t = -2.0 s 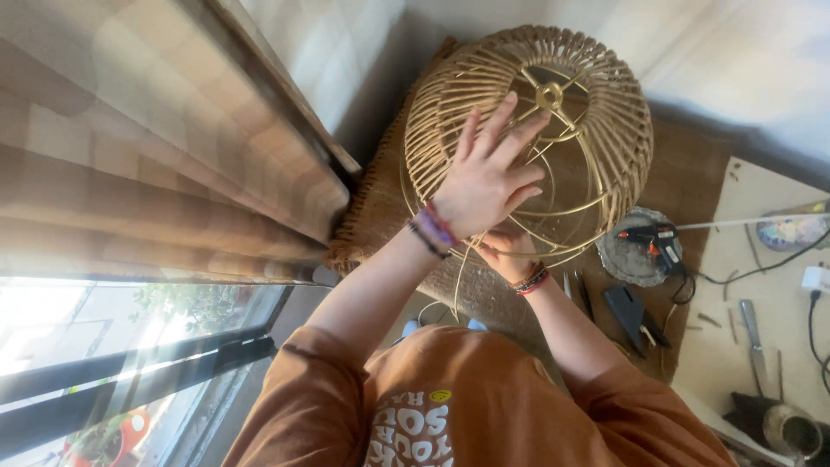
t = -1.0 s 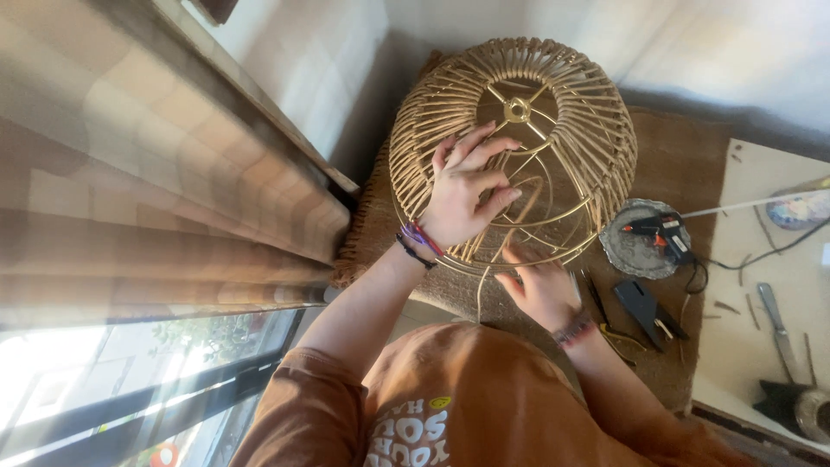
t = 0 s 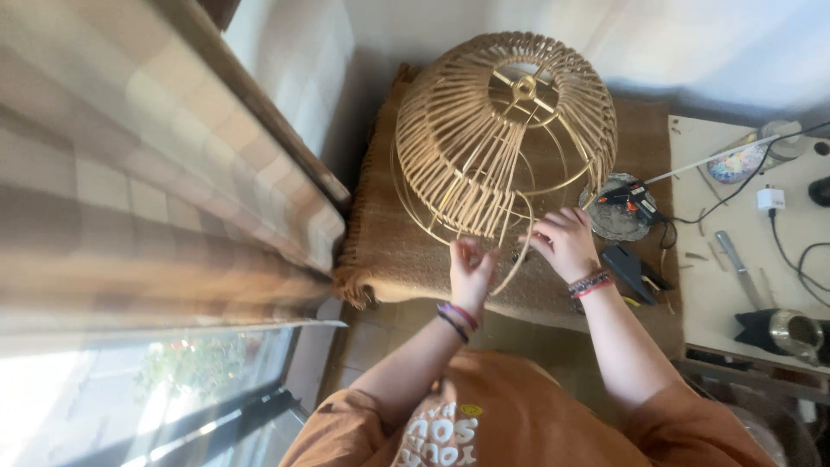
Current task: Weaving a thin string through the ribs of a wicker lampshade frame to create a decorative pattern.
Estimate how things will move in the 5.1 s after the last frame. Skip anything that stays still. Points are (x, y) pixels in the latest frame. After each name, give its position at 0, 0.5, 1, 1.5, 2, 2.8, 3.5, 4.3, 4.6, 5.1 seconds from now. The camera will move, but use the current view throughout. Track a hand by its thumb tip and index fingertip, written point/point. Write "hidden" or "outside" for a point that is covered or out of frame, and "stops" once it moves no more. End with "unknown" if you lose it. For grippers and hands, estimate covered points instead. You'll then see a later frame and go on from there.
long thin tan weaving string: (521, 256) (526, 264) (511, 301) (512, 287) (496, 308) (654, 202) (597, 245) (549, 234) (576, 238) (512, 279)
left hand: (499, 250)/(484, 247) (506, 245)/(517, 252) (505, 243)/(520, 250) (508, 243)/(518, 251) (502, 242)/(512, 250) (500, 240)/(509, 250) (491, 237)/(501, 249) (487, 232)/(497, 244) (488, 231)/(500, 240) (498, 233)/(509, 241)
right hand: (521, 239)/(532, 236) (530, 240)/(533, 235) (516, 310)/(524, 323) (506, 299)/(516, 313) (515, 294)/(515, 303) (517, 277)/(525, 233) (517, 323)/(515, 306) (530, 249)/(529, 245) (590, 244)/(594, 241) (515, 305)/(526, 319)

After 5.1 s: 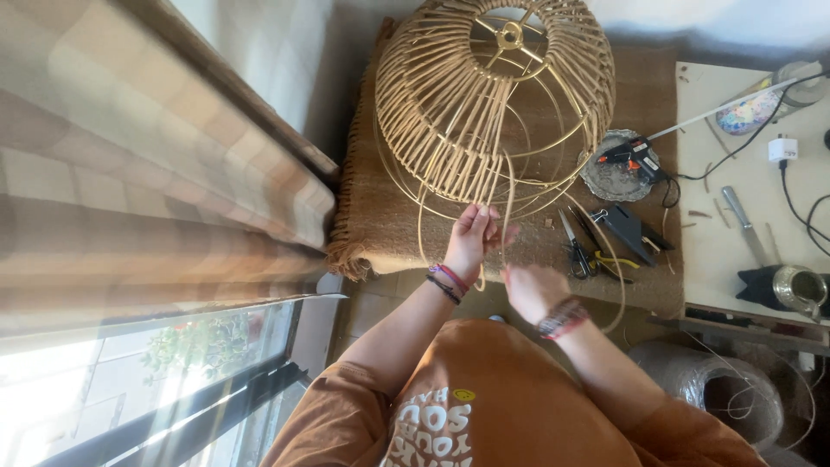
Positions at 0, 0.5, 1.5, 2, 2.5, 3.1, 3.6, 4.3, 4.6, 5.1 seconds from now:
wicker and gold wire lampshade: (493, 104) (493, 104) (492, 105) (492, 104) (494, 99) (505, 81) (509, 75) (498, 87) (495, 98) (492, 99)
long thin tan weaving string: (503, 253) (519, 203) (507, 219) (492, 219) (504, 215) (518, 216) (505, 84) (520, 126) (535, 114) (554, 191)
left hand: (486, 206)/(498, 214) (486, 209)/(496, 214) (474, 219)/(468, 224) (471, 222)/(466, 232) (520, 61)/(503, 67) (517, 64)/(504, 87) (536, 47)/(519, 64) (534, 52)/(520, 56) (538, 62)/(529, 74) (491, 242)/(490, 261)
right hand: (507, 278)/(520, 292) (516, 223)/(505, 241) (521, 225)/(501, 222) (490, 225)/(500, 212) (477, 214)/(476, 211) (497, 73)/(492, 64) (473, 137)/(469, 114) (515, 200)/(517, 186) (502, 206)/(513, 206) (494, 207)/(506, 207)

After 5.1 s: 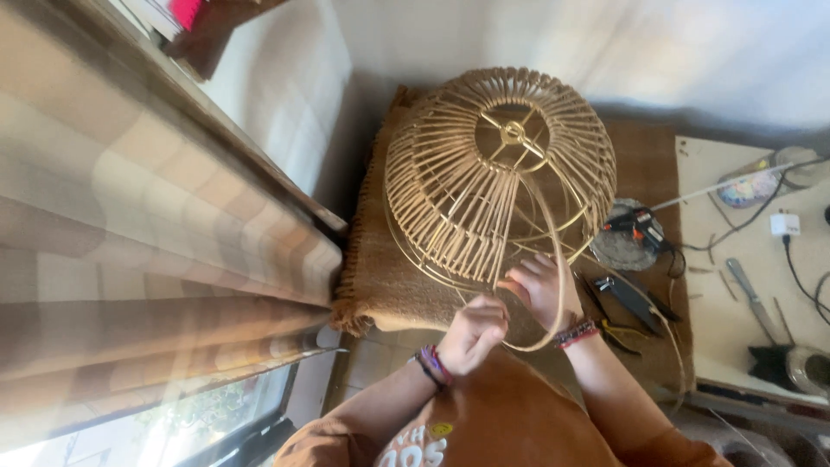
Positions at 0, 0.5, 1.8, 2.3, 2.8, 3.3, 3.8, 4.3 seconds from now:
long thin tan weaving string: (560, 279) (498, 293) (491, 312) (499, 284) (480, 327) (481, 326) (477, 318) (454, 351)
left hand: (498, 327)/(496, 343) (502, 278)/(497, 296) (489, 275)/(498, 295) (491, 277)/(496, 297) (471, 249)/(481, 267) (471, 271)/(483, 288) stops
right hand: (500, 282)/(512, 282) (507, 279)/(514, 279) (508, 353)/(519, 347) (496, 265)/(507, 271) (499, 332)/(504, 334) (500, 364)/(514, 364) (481, 332)/(490, 340) (480, 349)/(480, 349)

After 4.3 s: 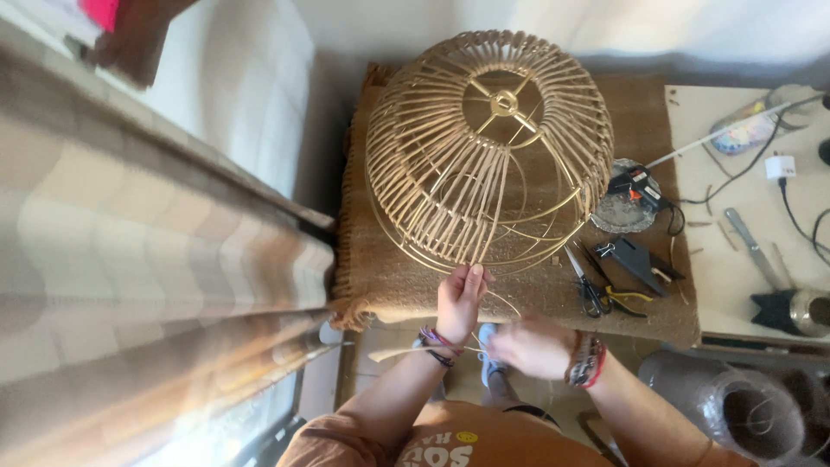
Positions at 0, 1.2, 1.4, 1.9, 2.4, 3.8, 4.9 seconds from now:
long thin tan weaving string: (467, 348) (541, 191) (524, 199) (527, 220) (516, 280) (588, 336) (592, 330)
left hand: (477, 265)/(490, 281) (491, 273)/(490, 235) (513, 262)/(508, 238) (504, 289)/(513, 252) (481, 235)/(517, 246) (502, 285)/(514, 275) (495, 271)/(511, 284)
right hand: (493, 343)/(493, 342) (516, 210)/(507, 197) (501, 223)/(501, 193) (525, 230)/(541, 229) (531, 251)/(550, 262) (523, 230)/(526, 220) (630, 235)/(564, 245)

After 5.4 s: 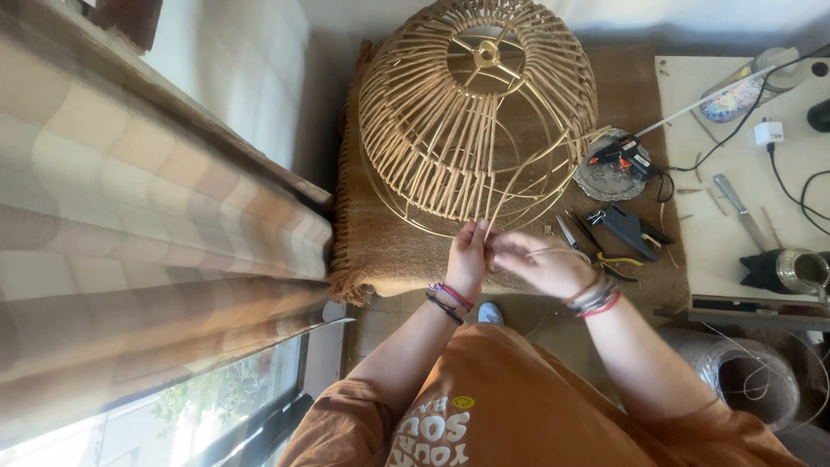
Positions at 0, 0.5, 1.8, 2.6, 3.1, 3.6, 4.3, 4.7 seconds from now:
long thin tan weaving string: (499, 240) (503, 235) (507, 304) (492, 268) (474, 288) (485, 231) (482, 228) (489, 247)
left hand: (483, 224)/(496, 236) (483, 226)/(494, 240) (482, 222)/(492, 236) (486, 227)/(490, 238) (489, 228)/(489, 232) (487, 232)/(492, 237) (486, 232)/(478, 241) (483, 228)/(473, 239)
right hand: (493, 271)/(497, 257) (508, 202)/(500, 212) (509, 290)/(514, 292) (490, 227)/(486, 255) (464, 280)/(472, 302) (503, 181)/(509, 171) (515, 187)/(513, 183) (474, 211)/(478, 216)

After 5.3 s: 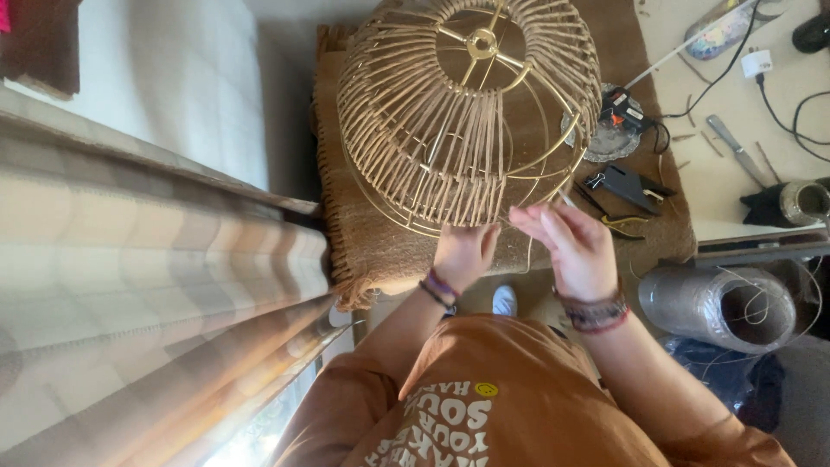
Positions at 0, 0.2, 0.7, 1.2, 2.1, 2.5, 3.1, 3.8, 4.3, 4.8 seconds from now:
long thin tan weaving string: (532, 236) (571, 250) (578, 285) (523, 221) (517, 224) (517, 308) (524, 237) (534, 314) (544, 274) (517, 244)
left hand: (510, 234)/(501, 246) (492, 225)/(523, 213) (500, 224)/(522, 222) (503, 224)/(517, 240) (499, 224)/(513, 241) (505, 230)/(510, 246) (496, 231)/(482, 240) (478, 226)/(466, 237) (501, 240)/(482, 253) (521, 147)/(505, 141)
right hand: (543, 209)/(533, 211) (560, 270)/(541, 273) (573, 301)/(577, 307) (563, 210)/(534, 208) (533, 236)/(521, 234) (522, 321)/(540, 322) (505, 269)/(513, 271) (505, 288)/(502, 289) (474, 211)/(476, 212) (486, 134)/(480, 122)

